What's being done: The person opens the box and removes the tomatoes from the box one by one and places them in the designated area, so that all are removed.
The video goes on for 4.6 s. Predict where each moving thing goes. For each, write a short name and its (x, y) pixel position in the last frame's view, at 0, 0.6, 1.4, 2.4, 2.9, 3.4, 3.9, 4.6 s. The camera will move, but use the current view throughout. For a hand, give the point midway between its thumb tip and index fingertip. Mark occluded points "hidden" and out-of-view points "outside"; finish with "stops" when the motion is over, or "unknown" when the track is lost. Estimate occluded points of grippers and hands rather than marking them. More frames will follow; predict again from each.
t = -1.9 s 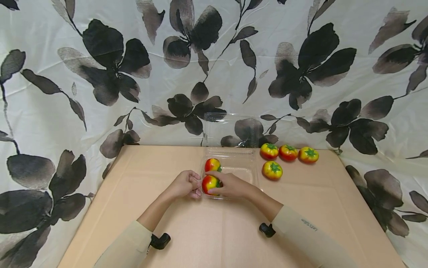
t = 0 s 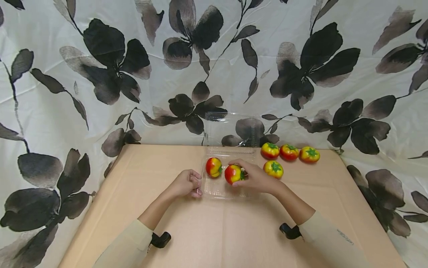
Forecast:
red and yellow tomato: (234, 174) (253, 170) (283, 163) (297, 167) (296, 172) stops
right hand: (229, 175) (249, 171) (281, 161) (294, 166) (292, 172) stops

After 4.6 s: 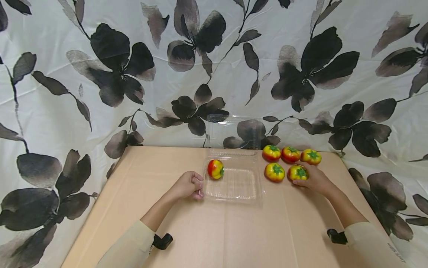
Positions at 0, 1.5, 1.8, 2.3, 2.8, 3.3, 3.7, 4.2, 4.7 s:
right hand: (294, 173) (265, 164) (253, 165) (234, 166) (220, 168) (213, 168) stops

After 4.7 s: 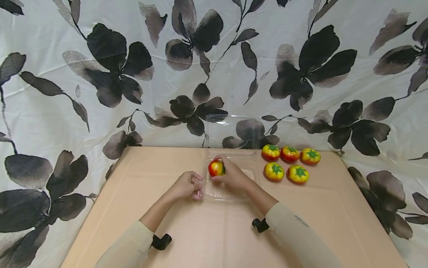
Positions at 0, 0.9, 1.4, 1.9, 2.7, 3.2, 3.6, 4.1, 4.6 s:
red and yellow tomato: (217, 168) (235, 165) (258, 160) (287, 157) (321, 162) (324, 167) (322, 172) (321, 175) (320, 175)
right hand: (211, 170) (230, 165) (254, 161) (283, 157) (317, 160) (319, 166) (318, 171) stops

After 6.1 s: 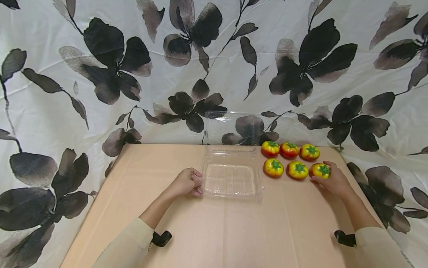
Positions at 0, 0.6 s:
right hand: (320, 170) (323, 158)

